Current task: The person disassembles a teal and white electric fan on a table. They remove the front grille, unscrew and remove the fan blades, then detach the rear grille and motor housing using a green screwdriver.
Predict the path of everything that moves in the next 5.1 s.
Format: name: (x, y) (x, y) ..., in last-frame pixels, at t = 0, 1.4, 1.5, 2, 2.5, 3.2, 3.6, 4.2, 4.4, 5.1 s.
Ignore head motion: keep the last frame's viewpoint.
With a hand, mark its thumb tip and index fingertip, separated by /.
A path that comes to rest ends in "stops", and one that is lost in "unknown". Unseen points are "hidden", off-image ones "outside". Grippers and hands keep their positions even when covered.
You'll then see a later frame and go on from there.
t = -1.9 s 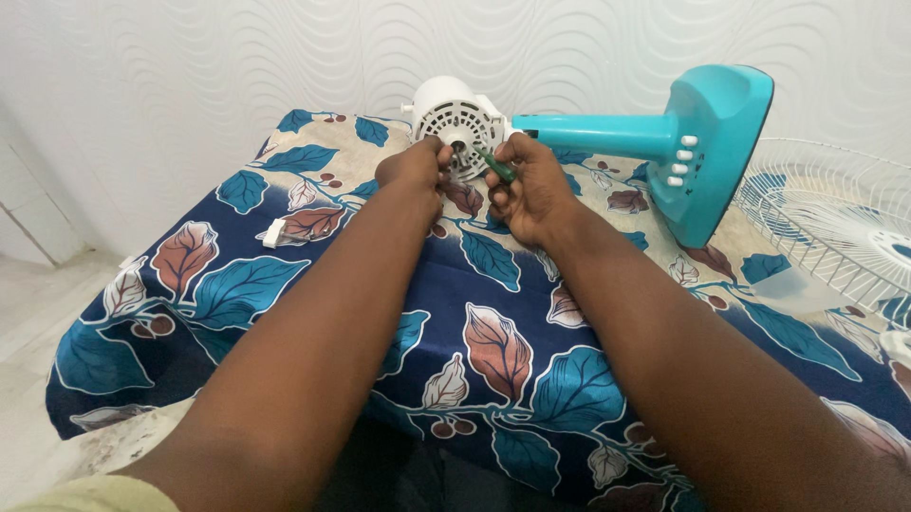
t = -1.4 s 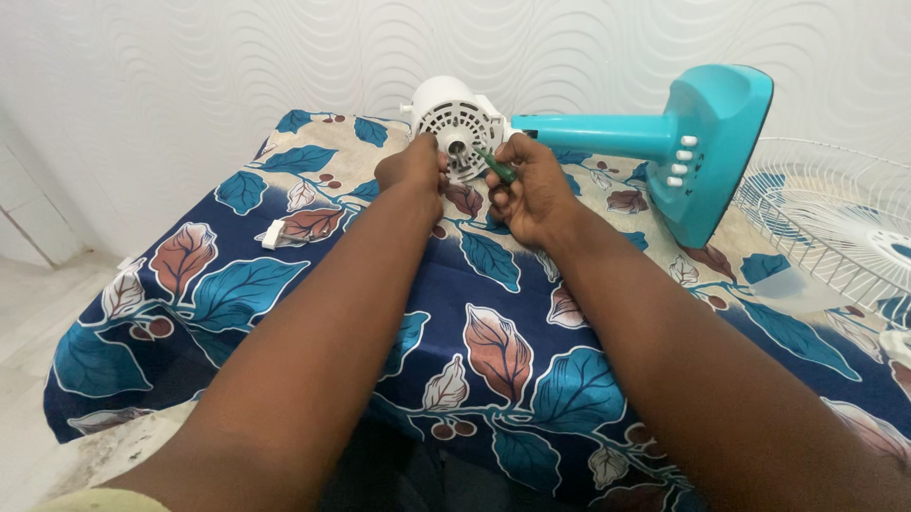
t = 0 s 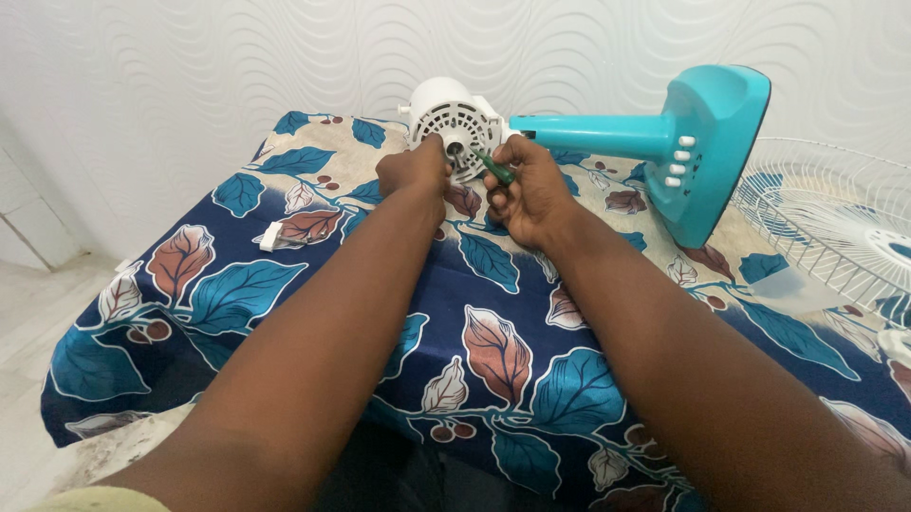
left hand: (436, 146)/(442, 164) (430, 141)/(443, 161) (427, 139)/(442, 160) (430, 137)/(445, 162) (428, 139)/(444, 162) (427, 135)/(443, 163) (437, 139)/(443, 158) (426, 122)/(427, 151) (438, 145)/(428, 169) (349, 228)/(334, 230)

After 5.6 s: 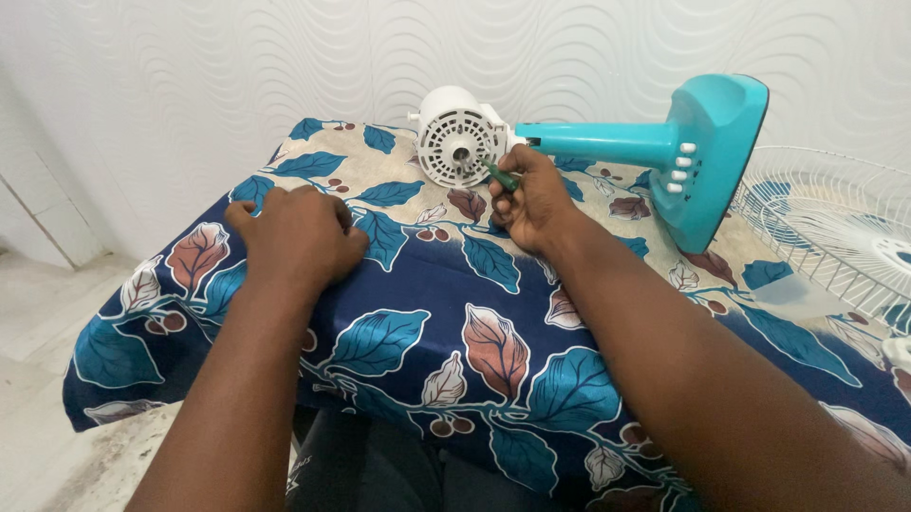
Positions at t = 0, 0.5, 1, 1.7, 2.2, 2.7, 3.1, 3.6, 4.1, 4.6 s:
green screwdriver: (498, 174) (499, 175) (498, 176) (485, 165) (486, 164) (483, 164) (479, 165) stops
left hand: (354, 241)/(344, 235) (341, 224)/(332, 220) (319, 221)/(323, 232) (468, 136)/(460, 159) (472, 140)/(470, 158) (469, 142)/(462, 157) (468, 136)/(469, 150) (465, 133)/(464, 152) (472, 132)/(471, 154) (468, 128)/(463, 150)
right hand: (504, 161)/(504, 167) (505, 161)/(505, 168) (504, 162)/(504, 167) (492, 155)/(491, 151) (493, 154)/(490, 154) (487, 151)/(483, 154) (484, 151)/(471, 158) (480, 151)/(476, 152) stops

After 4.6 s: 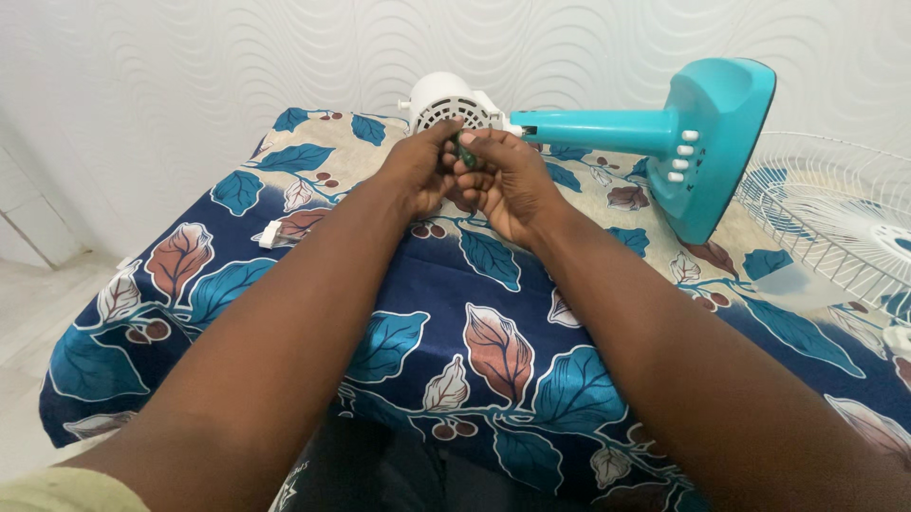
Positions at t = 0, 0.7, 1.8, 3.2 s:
left hand: (457, 119)/(453, 142) (456, 121)/(452, 136) (455, 145)/(470, 161) (461, 149)/(474, 158)
right hand: (468, 136)/(464, 143) (464, 139)/(470, 136) (475, 136)/(474, 138) (463, 135)/(486, 144)

